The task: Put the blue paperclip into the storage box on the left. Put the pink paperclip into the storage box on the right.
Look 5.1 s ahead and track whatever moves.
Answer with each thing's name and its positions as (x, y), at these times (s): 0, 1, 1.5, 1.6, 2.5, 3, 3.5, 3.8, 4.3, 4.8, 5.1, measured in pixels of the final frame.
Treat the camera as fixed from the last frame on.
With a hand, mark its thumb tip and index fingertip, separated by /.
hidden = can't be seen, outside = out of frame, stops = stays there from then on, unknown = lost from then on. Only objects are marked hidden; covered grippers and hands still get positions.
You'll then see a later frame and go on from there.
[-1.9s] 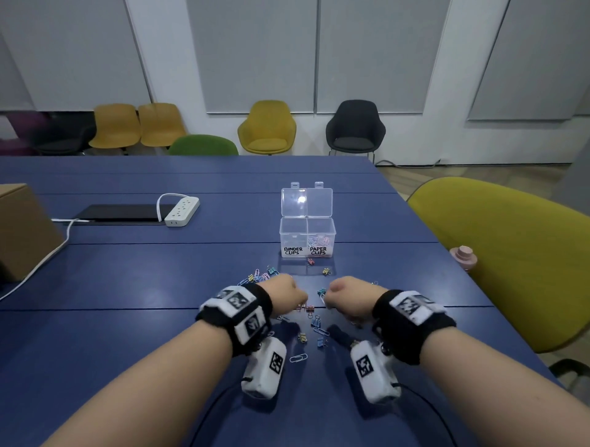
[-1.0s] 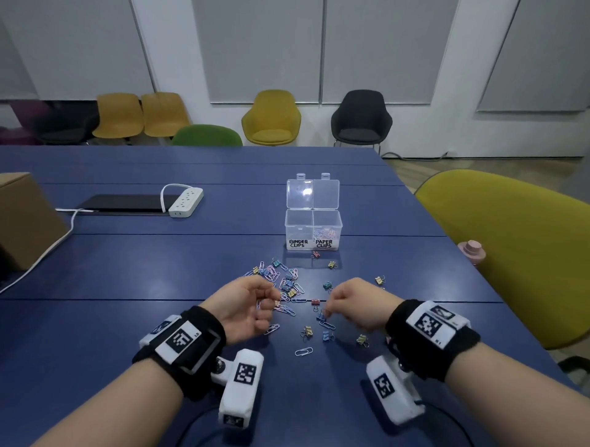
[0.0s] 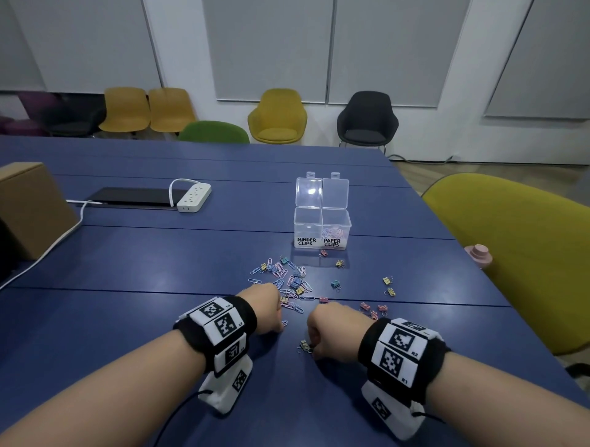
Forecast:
bunch of pink and blue paperclips: hidden (240, 287) hidden hidden hidden (292, 265) (326, 203) hidden hidden hidden hidden
bunch of pink and blue paperclips: hidden (333, 283) (334, 286) (334, 287) (335, 292) (348, 275) hidden hidden hidden hidden hidden
left hand: (281, 324)/(274, 323) (254, 273)/(257, 270) (269, 315)/(258, 310) (267, 319)/(258, 314) (271, 292)/(276, 301) (301, 261)/(307, 255) (329, 179)/(333, 192) (324, 172)/(338, 193) (274, 253)/(269, 254) (261, 281)/(264, 273) (280, 288)/(275, 278)
right hand: (315, 350)/(318, 343) (324, 270)/(327, 270) (288, 296)/(297, 297) (291, 301)/(300, 301) (324, 289)/(329, 283) (335, 262)/(333, 263) (355, 186)/(361, 197) (348, 171)/(349, 185) (320, 202)/(322, 209) (305, 267)/(300, 268) (312, 276)/(307, 275)

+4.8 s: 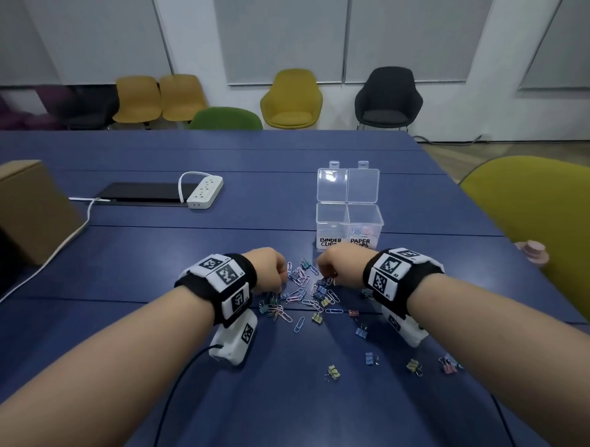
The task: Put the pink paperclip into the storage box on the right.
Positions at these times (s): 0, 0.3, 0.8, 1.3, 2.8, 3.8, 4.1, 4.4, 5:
left hand: (280, 291)/(283, 282) (302, 300)/(296, 288) (302, 296)/(304, 291) (298, 277)/(306, 279) (304, 295)/(304, 300) (296, 331)/(306, 300) (307, 324)/(308, 303) (304, 320)/(302, 311) (303, 319)/(308, 310)
right hand: (331, 274)/(324, 275) (339, 285)/(332, 283) (331, 293)/(331, 288) (344, 274)/(348, 273) (342, 289)/(348, 294) (352, 303)/(334, 305) (340, 300)/(317, 295) (344, 303)/(323, 315) (332, 315)/(326, 310)

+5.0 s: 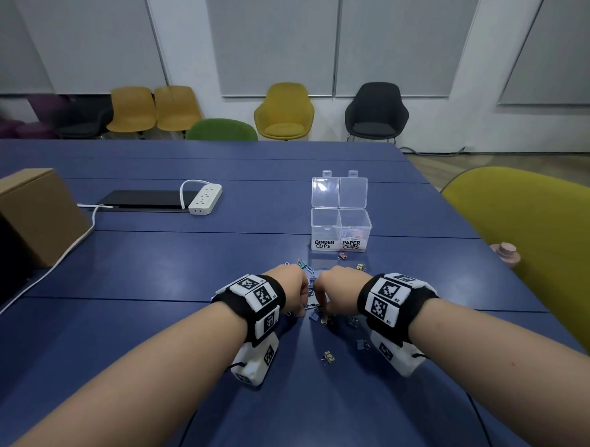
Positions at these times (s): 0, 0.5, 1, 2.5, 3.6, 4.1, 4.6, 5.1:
bunch of pink and blue paperclips: hidden hidden (262, 272) hidden (258, 255) hidden hidden hidden
left hand: (301, 313)/(305, 304) (300, 304)/(294, 304) (266, 264)/(266, 264) (286, 314)/(274, 303) (263, 253)/(263, 254) (270, 242)/(255, 259) (279, 288)/(272, 281) (274, 285)/(265, 287)
right hand: (327, 308)/(321, 304) (323, 305)/(328, 301) (317, 288)/(322, 290) (303, 284)/(308, 278) (342, 256)/(338, 248) (311, 266)/(311, 272) (305, 277)/(311, 273) (303, 296)/(313, 290)

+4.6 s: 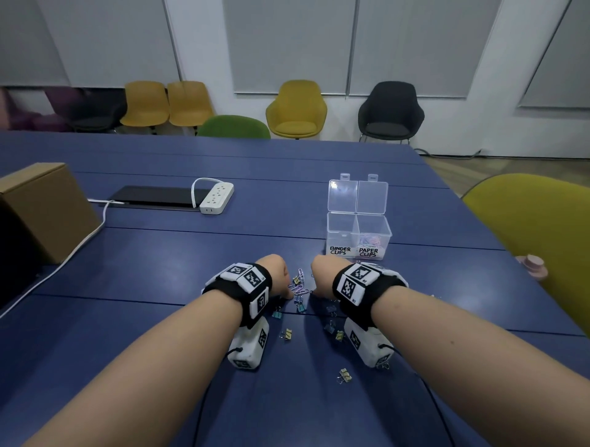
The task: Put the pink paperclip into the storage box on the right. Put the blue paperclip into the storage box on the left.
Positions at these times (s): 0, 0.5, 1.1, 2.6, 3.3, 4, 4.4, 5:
small bunch of pastel paperclips: hidden hidden hidden (304, 290) (304, 290) (280, 271) (263, 257) hidden
left hand: (292, 295)/(285, 288) (286, 292)/(278, 295) (284, 270)/(283, 272) (316, 227)/(318, 225) (302, 278)/(306, 274) (279, 268)/(281, 268) (265, 255)/(272, 252) (303, 283)/(300, 285)
right hand: (319, 285)/(326, 281) (318, 306)/(328, 300) (325, 293)/(335, 298) (377, 207)/(367, 197) (335, 273)/(328, 277) (306, 284)/(286, 281) (308, 290)/(302, 291) (342, 288)/(343, 285)

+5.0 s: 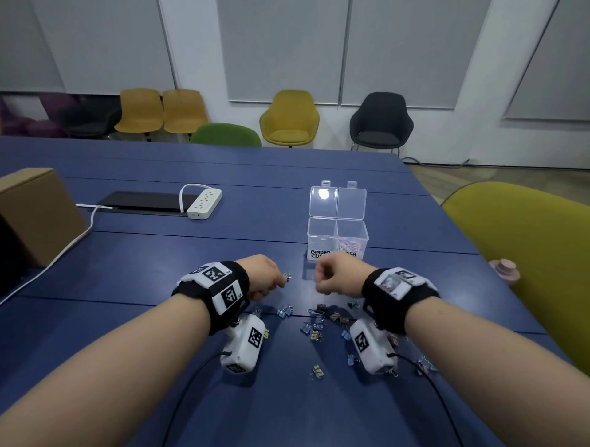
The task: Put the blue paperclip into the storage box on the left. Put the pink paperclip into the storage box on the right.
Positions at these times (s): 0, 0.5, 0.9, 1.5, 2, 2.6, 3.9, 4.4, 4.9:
pink paperclip: hidden (422, 260) (445, 304) hidden hidden hidden hidden hidden hidden
cluster of pink binder clips: (393, 334) (393, 334) (393, 334) (393, 334) (393, 334) (393, 334) (374, 324) stops
left hand: (281, 284)/(278, 285) (316, 313)/(312, 310) (310, 266)/(306, 265) (341, 200)/(351, 213) (318, 206)/(322, 215) (274, 348)/(273, 312) (289, 313)/(290, 314) (288, 277)/(279, 279) (289, 275)/(290, 274)
right hand: (318, 289)/(318, 286) (417, 271)/(412, 261) (430, 298)/(434, 301) (393, 227)/(386, 228) (384, 234)/(379, 233) (424, 379)/(420, 340) (399, 336)/(392, 328) (393, 316)/(394, 313) (390, 310)/(382, 307)

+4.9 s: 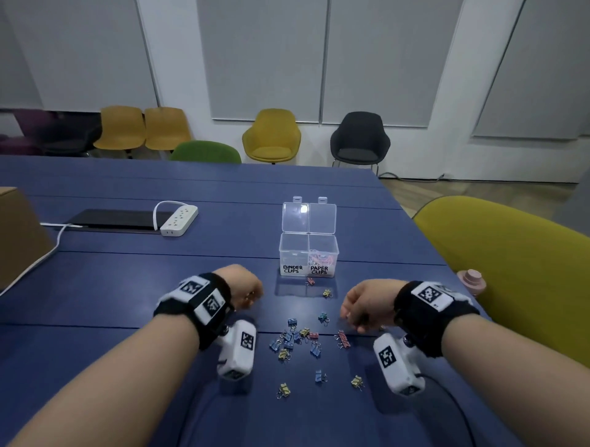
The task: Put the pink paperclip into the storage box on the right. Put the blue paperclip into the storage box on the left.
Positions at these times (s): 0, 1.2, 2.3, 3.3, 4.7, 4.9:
blue binder clip: (258, 294) (258, 294) hidden hidden hidden (286, 224)
left hand: (259, 292)/(260, 291) (242, 313)/(254, 283) (278, 322)/(287, 326) (274, 326)/(276, 332) (272, 279)/(277, 277) (290, 236)/(291, 230)
right hand: (359, 324)/(350, 321) (374, 298)/(369, 295) (352, 328)/(350, 332) (366, 350)/(365, 344) (359, 310)/(346, 308) (352, 275)/(342, 281)

